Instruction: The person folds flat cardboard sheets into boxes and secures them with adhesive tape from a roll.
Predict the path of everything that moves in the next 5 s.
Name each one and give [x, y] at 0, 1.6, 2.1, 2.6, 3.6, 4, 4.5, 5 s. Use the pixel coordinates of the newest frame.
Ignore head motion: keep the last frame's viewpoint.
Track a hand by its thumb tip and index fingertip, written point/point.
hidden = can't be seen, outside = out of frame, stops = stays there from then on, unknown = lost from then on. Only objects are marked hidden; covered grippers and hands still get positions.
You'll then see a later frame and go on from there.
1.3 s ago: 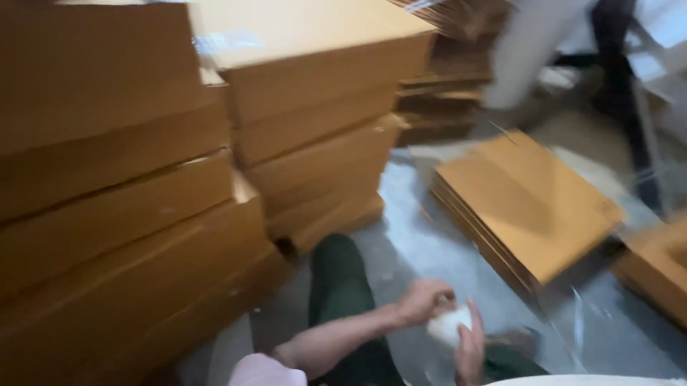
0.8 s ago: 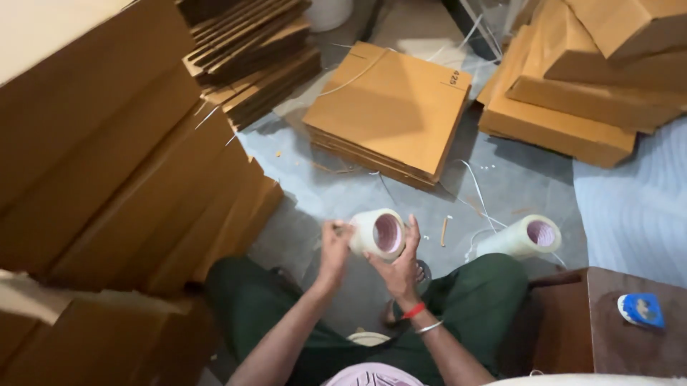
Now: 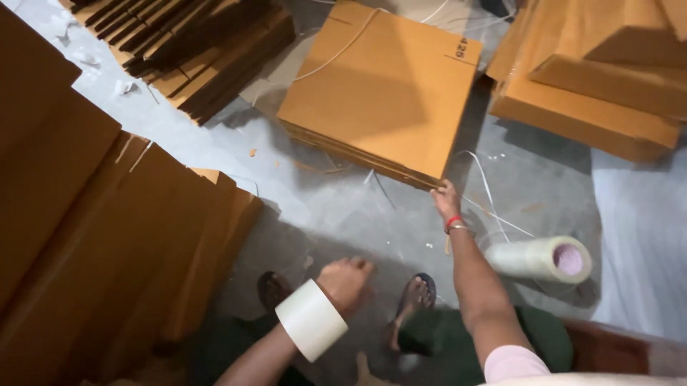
roll of clear adhesive tape: [311, 320] [325, 311] [293, 336] [229, 312] [279, 337] [226, 303] outside [169, 360]
brown foldable cardboard box: [382, 90] [405, 198] [368, 252] [373, 243] [379, 281] [367, 275] [357, 259] [358, 270]
left hand: [370, 297]/[369, 272] [377, 277]/[382, 252] [357, 296]/[360, 275] [277, 254]/[259, 215] [352, 285]/[353, 270] [289, 254]/[285, 253] [208, 315]/[205, 312] [246, 323]/[245, 307]
right hand: [430, 190]/[440, 183] [437, 288]/[436, 274] unknown

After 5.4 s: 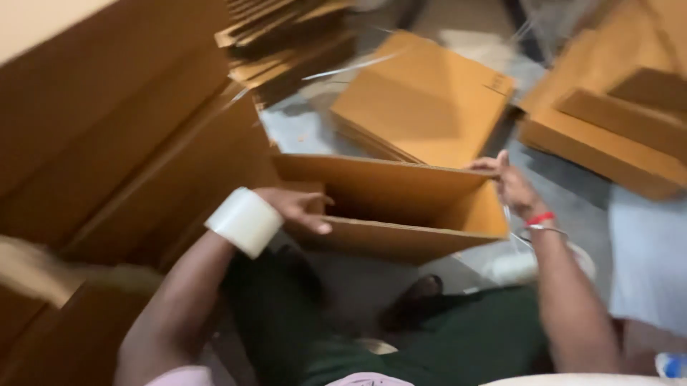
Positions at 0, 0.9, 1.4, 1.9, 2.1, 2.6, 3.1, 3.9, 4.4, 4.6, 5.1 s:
roll of clear adhesive tape: [245, 222] [262, 250] [303, 206] [297, 219] [290, 162] [279, 183] [286, 248] [297, 254] [301, 258] [310, 255] [308, 249]
brown foldable cardboard box: [389, 206] [378, 206] [380, 216] [370, 205] [370, 211] [373, 215] [367, 208] [357, 206] [354, 205] [360, 204] [354, 196]
left hand: [324, 229]/[325, 196] [358, 242]/[344, 224] [375, 205]/[359, 195] [376, 192]/[377, 184] [364, 188]/[363, 172] [372, 197]/[363, 191] [372, 234]/[365, 181] [372, 235]/[367, 183] [374, 230]/[368, 191] [375, 211]/[375, 193] [368, 206]/[367, 178]
right hand: [493, 164]/[475, 176] [435, 210]/[452, 184] [479, 205]/[477, 194] [401, 246]/[397, 202] [400, 254]/[395, 208] [403, 253]/[394, 211] [399, 247]/[399, 228] [416, 145]/[425, 167] [243, 154]/[266, 166] [240, 154]/[259, 167] [296, 130]/[304, 145]

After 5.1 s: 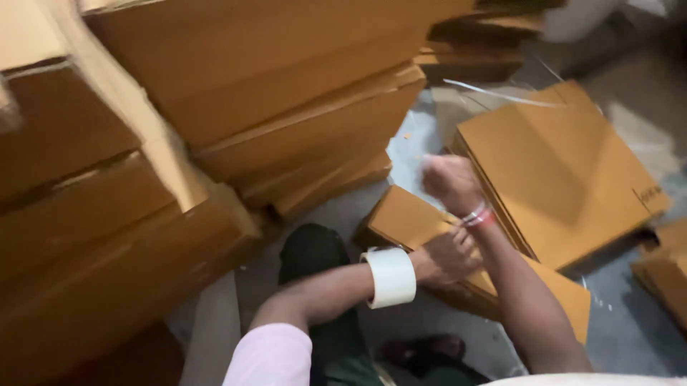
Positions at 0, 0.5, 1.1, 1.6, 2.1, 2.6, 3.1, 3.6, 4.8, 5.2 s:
roll of clear adhesive tape: [390, 278] [393, 272] [394, 248] [518, 231] [566, 245] [546, 257] [545, 335] [547, 328] [540, 325] [541, 323]
brown foldable cardboard box: [474, 263] [474, 258] [469, 250] [480, 260] [472, 256] [472, 256] [472, 256] [472, 256] [451, 250] [461, 251]
left hand: [473, 273]/[489, 247] [466, 290]/[489, 246] [479, 282]/[485, 236] [607, 241]/[606, 238] [539, 211]/[537, 210] [535, 233]/[534, 235] [542, 227]/[530, 228] [536, 245]/[517, 233] [522, 249]/[512, 232] [562, 250]/[544, 259]

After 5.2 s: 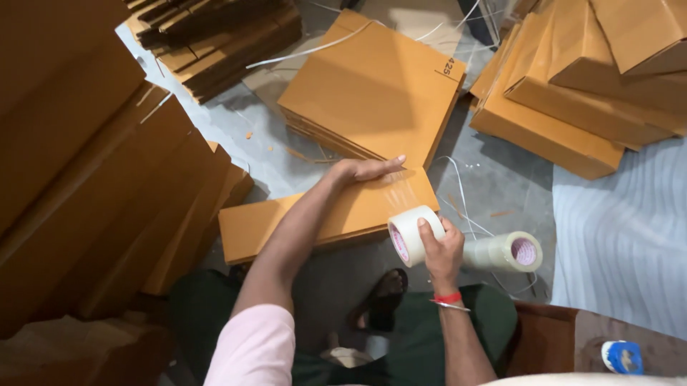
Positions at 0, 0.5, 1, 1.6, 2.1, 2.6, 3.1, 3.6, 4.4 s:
roll of clear adhesive tape: [415, 235] [421, 229] [410, 242] [405, 241] [401, 248] [398, 274] [418, 249] [380, 235] [390, 224]
left hand: [404, 160]/[405, 172] [386, 238]/[369, 168] [385, 230]/[371, 167] [423, 184]/[407, 160] [420, 239]/[420, 228] [420, 223]/[414, 222] [417, 188]/[423, 179] [404, 162]/[381, 165] [401, 162]/[388, 160]
right hand: [421, 219]/[421, 223] [426, 218]/[420, 224] [411, 241]/[405, 233] [403, 236]/[400, 232] [411, 239]/[414, 224] [403, 261]/[405, 261] [424, 249]/[427, 238] [395, 226]/[396, 218] [409, 222]/[413, 211]

